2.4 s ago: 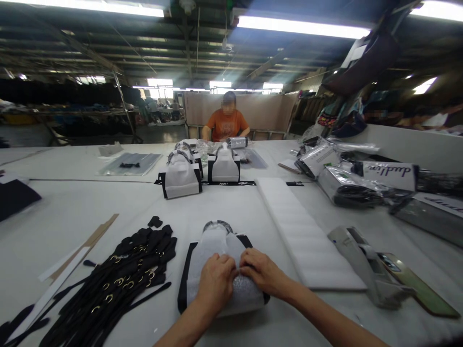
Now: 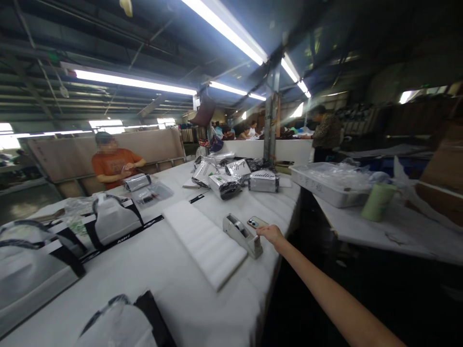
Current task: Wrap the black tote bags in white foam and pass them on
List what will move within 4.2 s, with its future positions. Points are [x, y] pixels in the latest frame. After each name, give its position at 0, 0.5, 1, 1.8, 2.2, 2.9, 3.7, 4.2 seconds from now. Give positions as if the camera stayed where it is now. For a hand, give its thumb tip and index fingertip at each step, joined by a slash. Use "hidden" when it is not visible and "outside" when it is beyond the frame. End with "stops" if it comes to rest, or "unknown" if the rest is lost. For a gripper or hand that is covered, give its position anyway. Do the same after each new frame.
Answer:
right hand: [256, 230]/[258, 233] [260, 243]/[260, 250] unknown

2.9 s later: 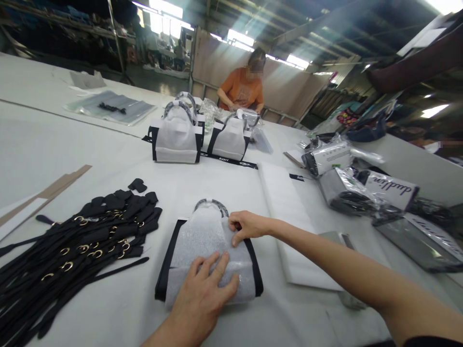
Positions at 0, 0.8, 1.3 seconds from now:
black tote bag wrapped in white foam: [210, 258] [216, 270] [212, 264]
left hand: [221, 288]/[236, 276] [197, 299]/[200, 263] [183, 275]/[183, 270]
right hand: [232, 248]/[234, 231] [210, 241]/[201, 251] [194, 266]/[200, 267]

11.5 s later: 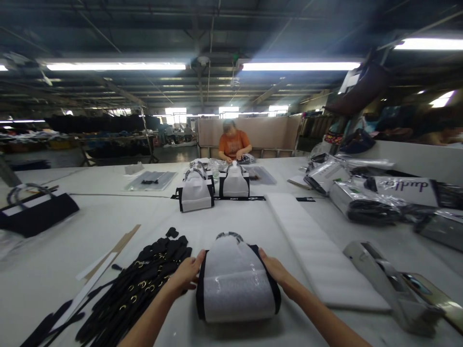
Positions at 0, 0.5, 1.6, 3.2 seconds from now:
black tote bag wrapped in white foam: [236, 281] [241, 240] [237, 194] [235, 192]
left hand: [207, 253]/[203, 262] [225, 247]/[219, 240] [224, 200]/[221, 194] [221, 203]/[216, 193]

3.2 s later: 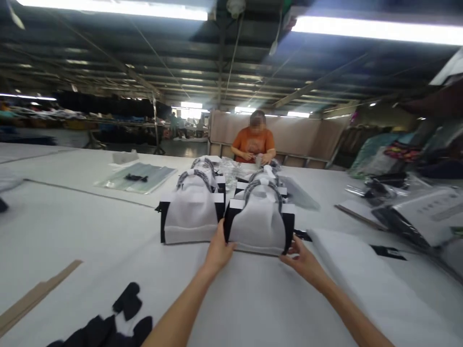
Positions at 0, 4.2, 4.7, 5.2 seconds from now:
black tote bag wrapped in white foam: [259, 224] hidden hidden [267, 248]
left hand: [231, 242]/[223, 218] outside unknown

